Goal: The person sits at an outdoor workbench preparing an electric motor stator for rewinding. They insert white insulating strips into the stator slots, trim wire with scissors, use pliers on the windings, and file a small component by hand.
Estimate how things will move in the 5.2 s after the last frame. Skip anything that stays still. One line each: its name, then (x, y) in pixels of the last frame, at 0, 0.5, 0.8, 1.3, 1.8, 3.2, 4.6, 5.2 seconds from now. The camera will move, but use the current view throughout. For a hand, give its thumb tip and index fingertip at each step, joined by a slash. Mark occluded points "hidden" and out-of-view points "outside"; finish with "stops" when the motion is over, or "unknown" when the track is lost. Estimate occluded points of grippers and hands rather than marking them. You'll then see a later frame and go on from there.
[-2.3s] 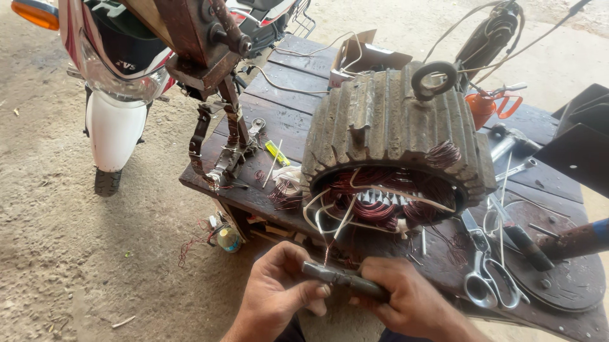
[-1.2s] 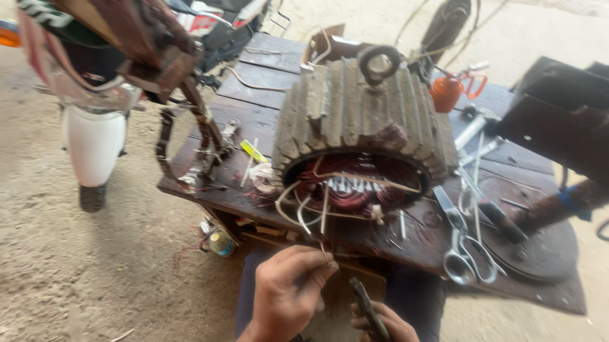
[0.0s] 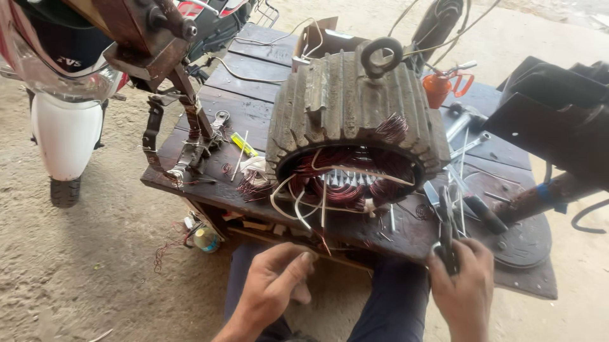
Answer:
dark-handled pliers: (445, 233) (428, 236) (416, 238) (420, 229) stops
white-sleeved lead wire: (324, 206) (330, 199) (325, 205) hidden hidden hidden (329, 209) (343, 202)
left hand: (306, 259)/(314, 261) (337, 243)/(338, 248) (324, 275)/(311, 270) (314, 236)/(308, 211) (291, 228)/(290, 215) (305, 223)/(306, 216) (306, 217)/(301, 201) (323, 227)/(313, 213)
right hand: (435, 258)/(451, 247) (410, 214)/(423, 204) (409, 236)/(420, 226) (342, 245)/(329, 220) (326, 240)/(308, 223) (326, 230)/(323, 218) (346, 227)/(337, 216) (348, 228)/(355, 199)

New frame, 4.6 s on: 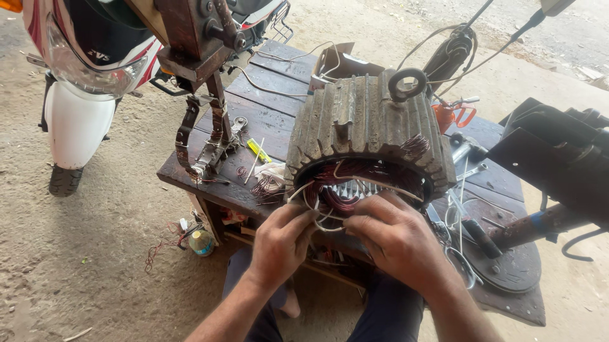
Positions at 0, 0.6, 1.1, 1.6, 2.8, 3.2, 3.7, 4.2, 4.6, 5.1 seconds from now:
white-sleeved lead wire: (343, 219) (358, 213) (347, 222) (348, 222) (340, 211) (332, 220) (338, 202) (328, 198) (322, 200) (327, 191)
left hand: (317, 225)/(315, 209) (335, 235)/(328, 221) (311, 238)/(319, 202) (310, 233)/(323, 223) (315, 206)/(317, 197) (302, 225)/(305, 218) (315, 212)/(316, 204) (311, 215)/(308, 206) (317, 214)/(316, 209) (316, 203)/(311, 202)
right hand: (359, 237)/(351, 225) (361, 237)/(370, 210) (319, 241)/(317, 238) (325, 236)/(337, 243) (355, 225)/(357, 205) (321, 232)/(341, 201) (349, 201)/(347, 189) (332, 199)/(336, 187) (333, 191)/(336, 185) (327, 195)/(330, 186)

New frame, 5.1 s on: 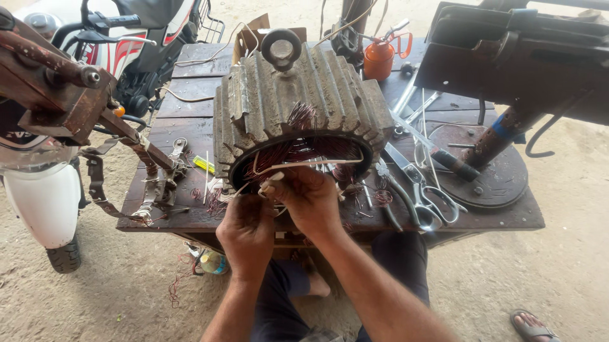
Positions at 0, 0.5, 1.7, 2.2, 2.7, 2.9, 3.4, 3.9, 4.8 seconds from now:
dark-handled pliers: (393, 194) (393, 194) (393, 193) (420, 195) (347, 221) (341, 206) (343, 225) (341, 213) (400, 204)
left hand: (267, 196)/(262, 197) (266, 201)/(260, 202) (293, 171)/(297, 168) (291, 169)/(291, 164) (289, 170)/(295, 164) (290, 169)/(292, 163) (288, 168)/(294, 165) (290, 169)/(296, 163) (279, 169)/(294, 163)
right hand: (270, 186)/(271, 175) (265, 196)/(268, 188) (381, 213)/(398, 201) (415, 210)/(423, 207) (346, 249)/(357, 223) (338, 233)/(352, 206) (366, 228)/(348, 241) (335, 241)/(340, 216) (394, 223)/(407, 218)

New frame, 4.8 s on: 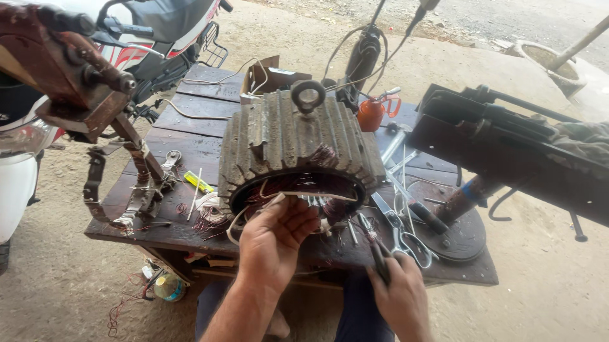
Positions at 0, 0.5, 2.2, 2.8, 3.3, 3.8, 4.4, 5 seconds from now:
white-sleeved lead wire: (272, 201) hidden hidden (272, 214) stops
left hand: (277, 200)/(292, 196) (310, 224)/(305, 214) (290, 207)/(283, 195) (242, 187)/(236, 183) (255, 216)/(248, 213) (304, 232)/(310, 236) (310, 248)/(306, 242) (315, 264)/(300, 234)
right hand: (371, 267)/(383, 263) (358, 248)/(381, 228) (370, 242)/(379, 239) (349, 257)/(357, 246) (358, 258)/(366, 251) (367, 260)/(392, 239) (349, 270)/(356, 253) (348, 262)/(359, 253)

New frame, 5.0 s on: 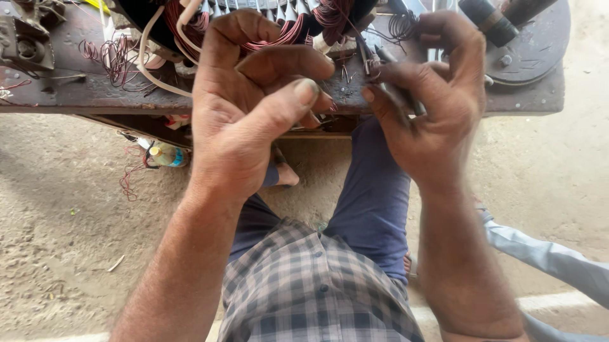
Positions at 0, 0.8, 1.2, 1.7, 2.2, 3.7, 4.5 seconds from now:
small tangle of copper wire: (373, 71) (337, 86) (332, 83) (334, 88) outside hidden (332, 111)
left hand: (303, 88)/(268, 34) (312, 88)/(315, 78) (303, 106)/(303, 94) (321, 136)/(319, 127) (338, 143)/(315, 88) (329, 110)/(323, 75) (333, 84)/(330, 69)
right hand: (361, 86)/(379, 69) (342, 98)/(346, 78) (325, 102)/(339, 76) (332, 102)/(340, 96) (385, 34)/(392, 20) (399, 35)/(416, 13) (351, 106)/(356, 90)

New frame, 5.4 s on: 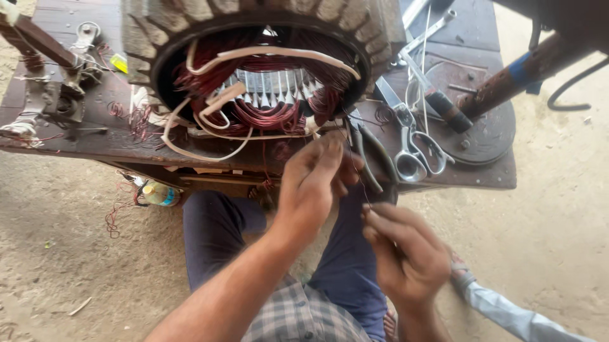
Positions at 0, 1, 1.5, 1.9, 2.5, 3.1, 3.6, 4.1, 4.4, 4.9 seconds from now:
thin copper wire strand: (362, 185) (372, 193) (377, 196) (361, 235) (361, 213) (362, 190) (341, 189) (318, 187) (301, 186) (292, 144)
left hand: (333, 142)/(351, 135) (381, 306)/(399, 294) (341, 131)/(356, 124) (351, 193)/(365, 187) (363, 292)/(374, 276) (344, 95)/(326, 101) (345, 133)/(331, 118) (314, 193)/(308, 188) (268, 172)/(274, 166) (289, 134)/(288, 125)
right hand: (367, 225)/(370, 217) (335, 122)/(334, 113) (395, 237)/(390, 225) (433, 233)/(427, 227) (359, 167)/(356, 166) (379, 239)/(377, 228) (417, 250)/(414, 241) (412, 259)/(422, 252) (343, 212)/(349, 199) (297, 176)/(295, 160)

